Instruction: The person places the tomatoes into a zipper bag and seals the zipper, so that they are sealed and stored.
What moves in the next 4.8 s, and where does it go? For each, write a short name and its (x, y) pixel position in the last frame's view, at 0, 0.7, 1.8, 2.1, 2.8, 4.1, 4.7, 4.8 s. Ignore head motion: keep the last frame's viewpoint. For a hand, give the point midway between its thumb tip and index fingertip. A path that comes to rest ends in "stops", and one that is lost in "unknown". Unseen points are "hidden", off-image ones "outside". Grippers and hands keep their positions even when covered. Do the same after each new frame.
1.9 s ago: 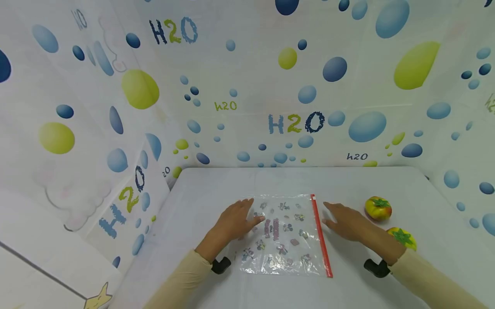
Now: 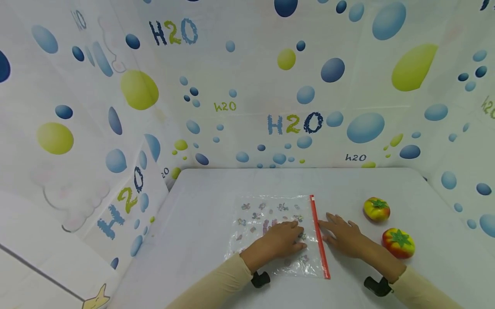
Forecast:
left hand: (298, 239) (305, 235) (304, 235) (298, 233) (280, 228) (265, 231) stops
right hand: (314, 233) (312, 233) (311, 229) (309, 228) (309, 227) (307, 227) (317, 218) (319, 217)

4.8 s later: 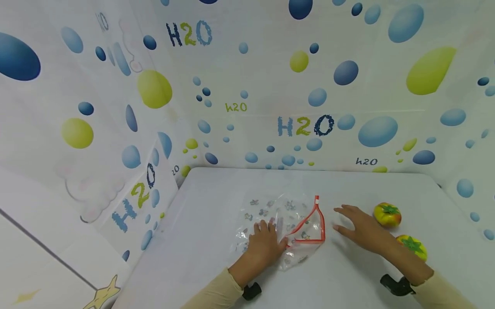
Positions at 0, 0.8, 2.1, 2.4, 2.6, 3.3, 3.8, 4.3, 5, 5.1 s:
mostly red tomato with yellow top: (412, 249) (412, 249) (412, 249) (410, 251) (409, 251) (408, 251) (405, 244) (384, 231) (353, 222) (349, 222)
right hand: (327, 220) (384, 215) (408, 249) (409, 251) (409, 252) (410, 253) (406, 245) (387, 232) (353, 224) (350, 223)

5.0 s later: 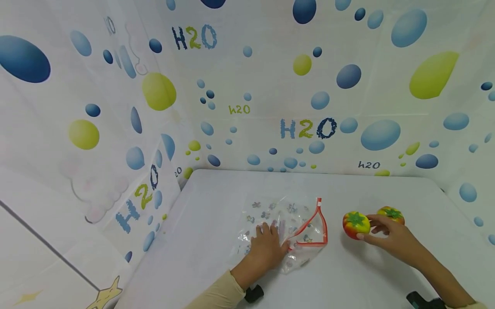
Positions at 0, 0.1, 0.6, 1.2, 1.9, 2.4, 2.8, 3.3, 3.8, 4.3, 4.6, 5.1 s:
mostly red tomato with yellow top: (357, 225) (353, 225) (338, 224) (325, 228) (318, 229) (315, 229) (313, 227) (305, 221) (299, 217) (292, 211) stops
right hand: (356, 227) (352, 227) (337, 226) (322, 229) (314, 230) (313, 231) (309, 228) (305, 227) (302, 229) (301, 225) (298, 226) (298, 230)

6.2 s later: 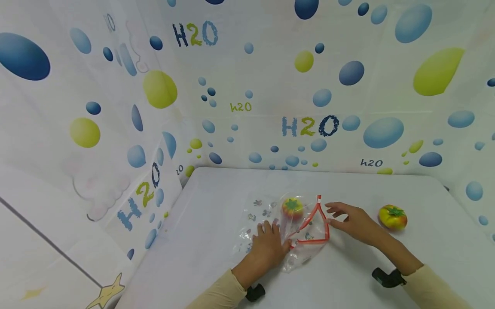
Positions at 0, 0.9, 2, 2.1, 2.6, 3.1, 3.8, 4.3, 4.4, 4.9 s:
yellow and red tomato with green stem: (393, 217) (393, 217) (393, 216) (393, 216) (394, 217) (394, 216) (383, 211) (361, 216) (357, 216) (342, 220)
right hand: (320, 215) (375, 205) (395, 217) (395, 217) (397, 217) (397, 216) (383, 213) (360, 217) (355, 218) (339, 221)

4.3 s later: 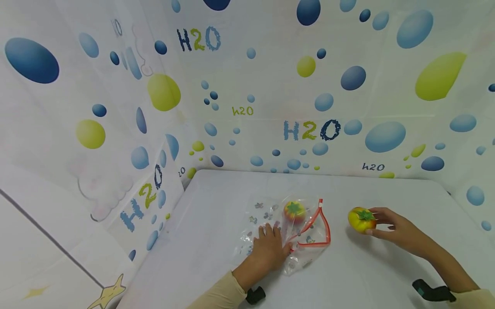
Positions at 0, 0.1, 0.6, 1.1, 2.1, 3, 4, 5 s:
yellow and red tomato with green stem: (362, 220) (358, 221) (342, 223) (327, 230) (315, 232) (303, 230) (306, 229) (312, 226)
left hand: (277, 236) (277, 236) (277, 236) (277, 236) (277, 236) (277, 236) (281, 231) (307, 193)
right hand: (361, 222) (356, 222) (340, 225) (325, 231) (314, 236) (310, 238) (313, 234) (310, 255)

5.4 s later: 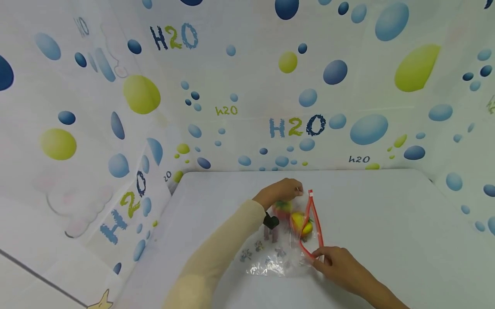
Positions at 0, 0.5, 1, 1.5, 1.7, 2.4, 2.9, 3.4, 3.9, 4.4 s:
clear printed zipper bag with red seal: (280, 235) (275, 242) (282, 246) (287, 243) (288, 242) (289, 240) (291, 252) stops
mostly red tomato with yellow top: (282, 209) (272, 214) (269, 221) (268, 222) (267, 222) (265, 234) (264, 252) (265, 256) (266, 255) (270, 255)
yellow and red tomato with green stem: (301, 224) (294, 222) (294, 218) (291, 211) (290, 209) (287, 204) (290, 242) (291, 247) (291, 245) (295, 244)
left hand: (296, 194) (279, 194) (265, 195) (255, 195) (252, 194) (244, 195) (240, 203) (242, 206) (246, 195) (247, 200)
right hand: (305, 263) (314, 258) (326, 237) (327, 220) (327, 210) (328, 203) (327, 205) stops

